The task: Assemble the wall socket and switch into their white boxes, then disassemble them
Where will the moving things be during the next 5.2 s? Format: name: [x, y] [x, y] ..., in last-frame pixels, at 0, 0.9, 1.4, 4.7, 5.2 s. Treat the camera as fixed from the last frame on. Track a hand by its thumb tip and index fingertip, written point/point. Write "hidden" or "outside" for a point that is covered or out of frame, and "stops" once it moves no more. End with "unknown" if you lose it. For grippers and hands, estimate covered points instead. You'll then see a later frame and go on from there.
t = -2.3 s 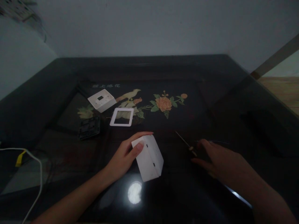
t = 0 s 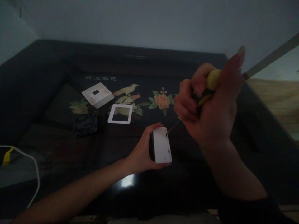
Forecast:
yellow and black screwdriver: [200, 100] [110, 140] [149, 82] hidden [159, 170]
white square cover frame: [169, 145] [170, 150] [170, 153] [173, 144] [173, 146]
left hand: [169, 166]/[160, 124] [165, 162]/[164, 143] [167, 160]/[161, 128] [170, 164]/[167, 134] [168, 163]/[166, 138]
right hand: [255, 27]/[203, 93] [89, 149]/[118, 147] [118, 86]/[147, 114] unknown

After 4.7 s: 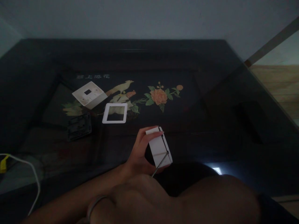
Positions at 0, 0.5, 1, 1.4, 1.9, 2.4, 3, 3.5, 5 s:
wall socket in white box: [158, 147] [157, 147] [158, 148] [155, 149] [152, 149] [152, 142] [152, 143] [147, 140] [153, 147]
yellow and black screwdriver: hidden [154, 171] hidden hidden [268, 142] [284, 126] [190, 144] [182, 115] [195, 156]
white square cover frame: [167, 144] [167, 147] [169, 152] [179, 166] [195, 187] [217, 216] [188, 166] [174, 131] [174, 136]
left hand: [168, 163]/[163, 133] [166, 162]/[162, 136] [166, 164]/[165, 139] [167, 163]/[166, 146] [164, 161]/[159, 137] [162, 156]/[158, 135] [153, 153]/[145, 132] [150, 155]/[148, 132] [151, 161]/[151, 132]

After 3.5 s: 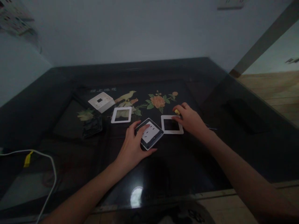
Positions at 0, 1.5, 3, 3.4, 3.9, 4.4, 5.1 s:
wall socket in white box: [149, 134] [155, 139] stops
yellow and black screwdriver: [178, 112] [183, 125] [165, 113] [166, 113] [165, 111] [164, 111] [163, 115]
white square cover frame: [172, 124] [168, 115] stops
left hand: [153, 148]/[150, 126] [154, 153]/[152, 126] stops
right hand: [174, 116]/[174, 112] [180, 125]/[176, 125] [168, 114]/[154, 98] [166, 113]/[155, 103] [165, 113]/[152, 101] [163, 114]/[154, 100] [161, 120]/[153, 109]

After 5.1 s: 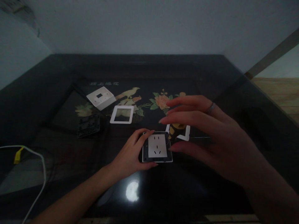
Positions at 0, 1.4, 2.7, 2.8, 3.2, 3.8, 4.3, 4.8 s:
yellow and black screwdriver: [174, 130] [176, 130] [176, 131] [175, 128] [178, 126] [182, 127] [180, 127] [180, 130]
right hand: [172, 136]/[162, 121] [165, 141]/[162, 120] [170, 137]/[159, 116] [165, 133]/[161, 113] [174, 130]/[161, 112] [169, 128]/[168, 116] stops

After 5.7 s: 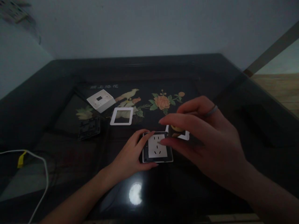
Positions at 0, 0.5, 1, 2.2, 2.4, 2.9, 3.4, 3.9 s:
yellow and black screwdriver: [175, 132] [175, 128] [173, 128] [174, 130] [175, 132] [176, 131] [175, 128] [170, 121]
left hand: [155, 163]/[155, 132] [155, 163]/[155, 133] [155, 163]/[155, 133] [156, 164]/[151, 131] [155, 163]/[152, 132] [154, 164]/[152, 132] [154, 165]/[152, 131] [156, 170]/[150, 128]
right hand: [167, 133]/[159, 124] [170, 125]/[160, 114] [177, 128]/[159, 116] [171, 130]/[161, 118] [176, 133]/[155, 120] [177, 132]/[163, 121] [175, 132]/[164, 117] [172, 127]/[161, 110]

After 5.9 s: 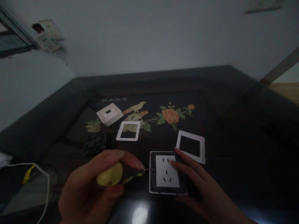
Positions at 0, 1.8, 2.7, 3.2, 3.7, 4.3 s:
yellow and black screwdriver: [128, 173] [144, 148] [146, 154] [146, 158] [147, 161] [148, 166]
left hand: [119, 180]/[122, 159] [149, 160]/[163, 144] [157, 176]/[173, 165] [152, 172]/[174, 159] unknown
right hand: [183, 191]/[170, 164] [174, 190]/[167, 161] stops

